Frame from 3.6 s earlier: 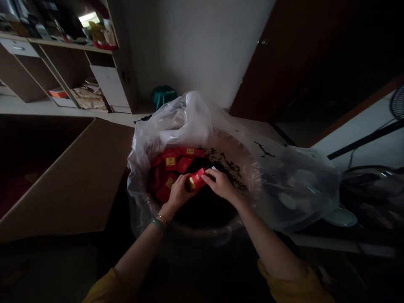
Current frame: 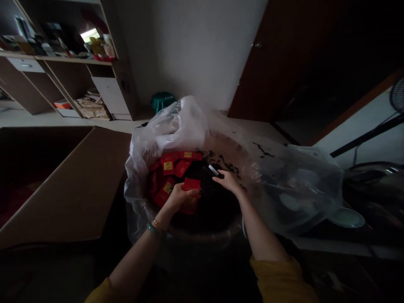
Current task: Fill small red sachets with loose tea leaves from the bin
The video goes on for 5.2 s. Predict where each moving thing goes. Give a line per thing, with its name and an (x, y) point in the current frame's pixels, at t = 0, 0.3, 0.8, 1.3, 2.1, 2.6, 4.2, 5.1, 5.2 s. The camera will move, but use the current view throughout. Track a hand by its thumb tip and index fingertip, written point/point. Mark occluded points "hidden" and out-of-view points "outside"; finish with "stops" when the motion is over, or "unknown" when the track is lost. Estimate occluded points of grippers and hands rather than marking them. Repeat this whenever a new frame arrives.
black handheld heat sealer: (215, 172) (200, 182) (198, 183) (198, 183) (198, 183) (198, 183) (210, 174) stops
left hand: (201, 190)/(197, 188) (202, 192)/(199, 191) (204, 194)/(199, 193) (203, 193)/(199, 192) (203, 193)/(199, 191) (202, 189)/(198, 188) (163, 191)/(164, 189) (182, 183)/(173, 172) (189, 191)/(184, 179)
right hand: (213, 177)/(214, 170) (204, 190)/(200, 179) (201, 188)/(197, 180) (201, 188)/(197, 180) (202, 189)/(197, 182) (201, 188)/(197, 181) (205, 179)/(200, 178) (202, 183)/(199, 181) (204, 183)/(198, 182)

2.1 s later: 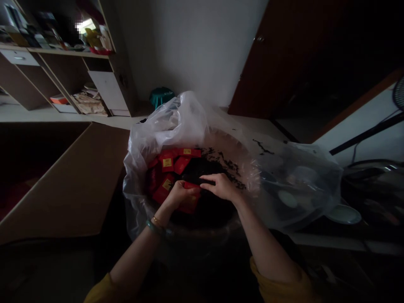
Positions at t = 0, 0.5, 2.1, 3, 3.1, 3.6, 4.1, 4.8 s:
black handheld heat sealer: (197, 179) (197, 180) (209, 171) stops
left hand: (202, 189)/(198, 187) (201, 186)/(197, 184) (162, 188)/(163, 186) (181, 180)/(172, 169) (188, 187)/(183, 176) (196, 184)/(195, 189) (197, 189)/(195, 191) (193, 184)/(197, 183)
right hand: (201, 185)/(197, 178) (200, 185)/(196, 178) (204, 176)/(199, 175) (201, 180)/(198, 178) (203, 180)/(198, 179) (201, 178)/(195, 170) (200, 184)/(203, 191) (195, 194)/(192, 187)

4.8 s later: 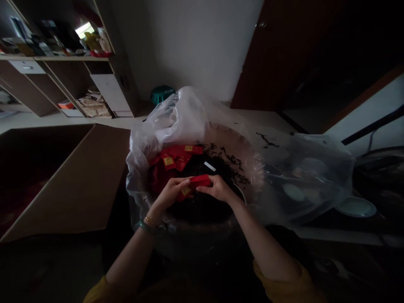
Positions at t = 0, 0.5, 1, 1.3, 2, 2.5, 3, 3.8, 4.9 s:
small red tea sachet: (196, 183) (194, 180) (193, 184) (180, 179) (170, 177) (178, 181) (191, 179) (187, 178) (191, 177)
left hand: (192, 180)/(196, 179) (185, 173)/(188, 171) (187, 190)/(193, 175) (178, 186)/(178, 174) (174, 181)/(166, 172) (181, 187)/(176, 175) (194, 186)/(191, 173) (195, 185)/(185, 173) (193, 187)/(185, 172)
right hand: (194, 189)/(191, 183) (200, 175)/(193, 178) (196, 175)/(184, 179) (200, 170)/(185, 178) (188, 213)/(181, 204) (201, 182)/(197, 176) (202, 181)/(199, 174) (193, 179)/(193, 176) (195, 173)/(189, 163)

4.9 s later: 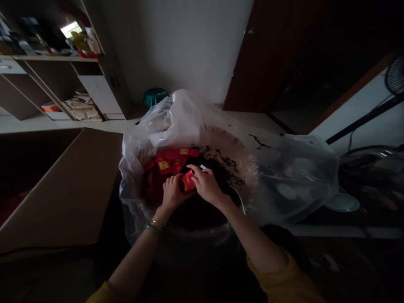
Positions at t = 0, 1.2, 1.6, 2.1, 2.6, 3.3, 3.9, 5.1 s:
small red tea sachet: (187, 181) (180, 183) (178, 182) (179, 180) (178, 182) (186, 184) (188, 191) (184, 191)
left hand: (190, 191)/(182, 176) (186, 186)/(181, 175) (185, 185)/(179, 174) (184, 185)/(178, 175) (184, 184)/(177, 173) (192, 195)/(183, 178) (194, 203)/(193, 190) (193, 203)/(190, 197)

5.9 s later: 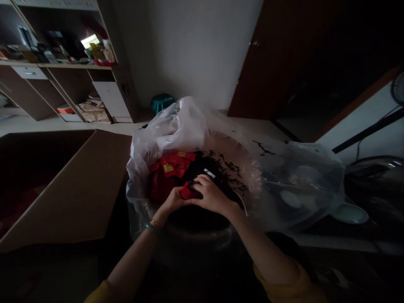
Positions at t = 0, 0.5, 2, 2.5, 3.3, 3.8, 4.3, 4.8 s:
small red tea sachet: (187, 192) (187, 191) (192, 200) (193, 207) stops
black handheld heat sealer: (210, 174) (210, 174) (210, 174) (210, 174) (211, 174) (199, 189) stops
left hand: (196, 203)/(191, 197) (196, 197)/(193, 193) (193, 185)/(193, 186) (205, 200)/(203, 198) (201, 195)/(200, 192) (204, 198)/(201, 192) stops
right hand: (188, 203)/(189, 191) (193, 189)/(194, 189) (196, 187)/(197, 186) (195, 188)/(195, 189) (214, 183)/(213, 174) (202, 196)/(199, 185) (201, 192)/(198, 184) (202, 192)/(198, 184)

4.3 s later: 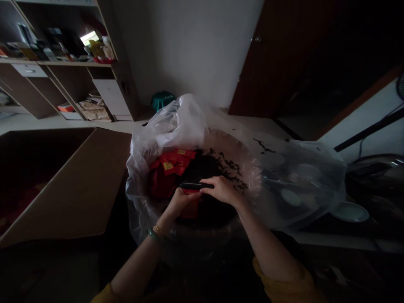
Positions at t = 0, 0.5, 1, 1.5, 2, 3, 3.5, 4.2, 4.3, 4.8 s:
black handheld heat sealer: (197, 185) (197, 185) (204, 177) (197, 183) (200, 175) (213, 174) (211, 176) (214, 173) stops
left hand: (203, 193)/(200, 191) (203, 193)/(200, 190) (203, 192)/(200, 192) (204, 192)/(201, 191) (197, 185)/(192, 185) (162, 177)/(159, 170) (165, 179)/(160, 180) (157, 178)/(157, 176) (158, 179)/(156, 176) (177, 180)/(170, 171)
right hand: (200, 190)/(197, 182) (201, 190)/(197, 182) (206, 184)/(205, 175) (201, 189)/(199, 180) (204, 182)/(204, 173) (215, 180)/(216, 176) (212, 183)/(213, 178) (216, 179)/(217, 173) (216, 178)/(218, 173) (197, 179)/(196, 169)

